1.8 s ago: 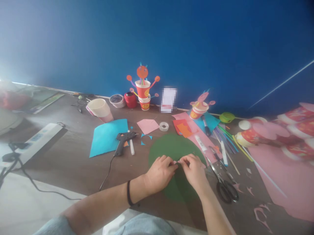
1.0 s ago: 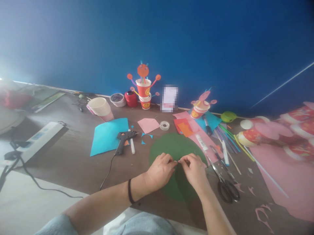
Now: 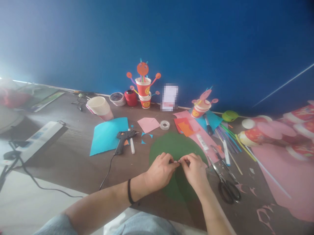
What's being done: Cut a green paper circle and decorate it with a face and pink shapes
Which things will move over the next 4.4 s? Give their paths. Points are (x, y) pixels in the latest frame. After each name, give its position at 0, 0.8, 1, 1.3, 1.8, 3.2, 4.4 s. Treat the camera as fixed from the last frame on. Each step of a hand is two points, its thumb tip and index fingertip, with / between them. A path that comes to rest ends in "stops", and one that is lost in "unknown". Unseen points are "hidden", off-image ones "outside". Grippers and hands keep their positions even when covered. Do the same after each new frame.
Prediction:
left hand: (172, 168)/(180, 165) (173, 170)/(179, 164) (173, 170)/(180, 164) (172, 170)/(180, 163) (172, 170)/(177, 161) (165, 180)/(166, 183) (176, 194)/(184, 176)
right hand: (182, 159)/(182, 163) (183, 160)/(182, 162) (185, 158)/(184, 160) (188, 161)/(184, 162) (186, 163)/(182, 162) (215, 193)/(211, 192) (186, 183)/(183, 167)

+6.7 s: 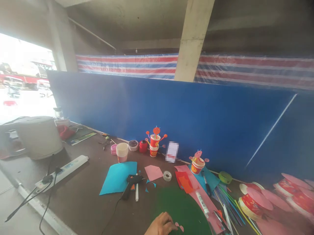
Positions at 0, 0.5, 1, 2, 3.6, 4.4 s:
thin black pen: hidden hidden outside outside hidden (190, 229)

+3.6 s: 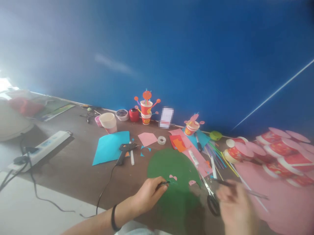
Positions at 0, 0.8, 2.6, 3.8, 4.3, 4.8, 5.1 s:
silver and black marker: (198, 143) (198, 143) (201, 141) (173, 167) (187, 147) (214, 133) (187, 154)
black marker cap: (200, 148) (200, 148) (200, 148) (166, 182) (177, 159) (193, 126) (172, 155)
left hand: (165, 185)/(166, 190) (170, 187)/(167, 195) (159, 175)/(160, 174) (172, 196)/(173, 187) (171, 195)/(172, 181) (165, 180)/(157, 193) (165, 169)/(163, 169)

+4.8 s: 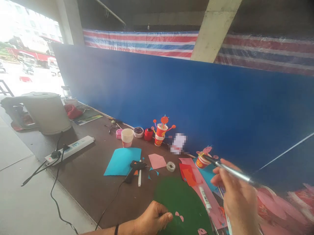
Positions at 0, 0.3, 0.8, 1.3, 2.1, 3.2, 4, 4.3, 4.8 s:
silver and black marker: (230, 170) (201, 186) (206, 182) (187, 198) (195, 202) (202, 199) (209, 217) (211, 223) (203, 223)
black marker cap: (210, 159) (186, 184) (192, 174) (172, 198) (182, 205) (189, 202) (165, 215) outside hidden
left hand: (172, 214)/(162, 228) (175, 199)/(172, 198) (177, 191)/(175, 186) (182, 205)/(179, 197) (186, 211)/(181, 218) (195, 208)/(186, 215) (165, 219)/(168, 222) outside outside
right hand: (221, 168)/(220, 161) (203, 185)/(198, 182) (207, 182)/(203, 175) (186, 195)/(180, 194) (195, 196)/(187, 201) (200, 194)/(193, 199) unknown

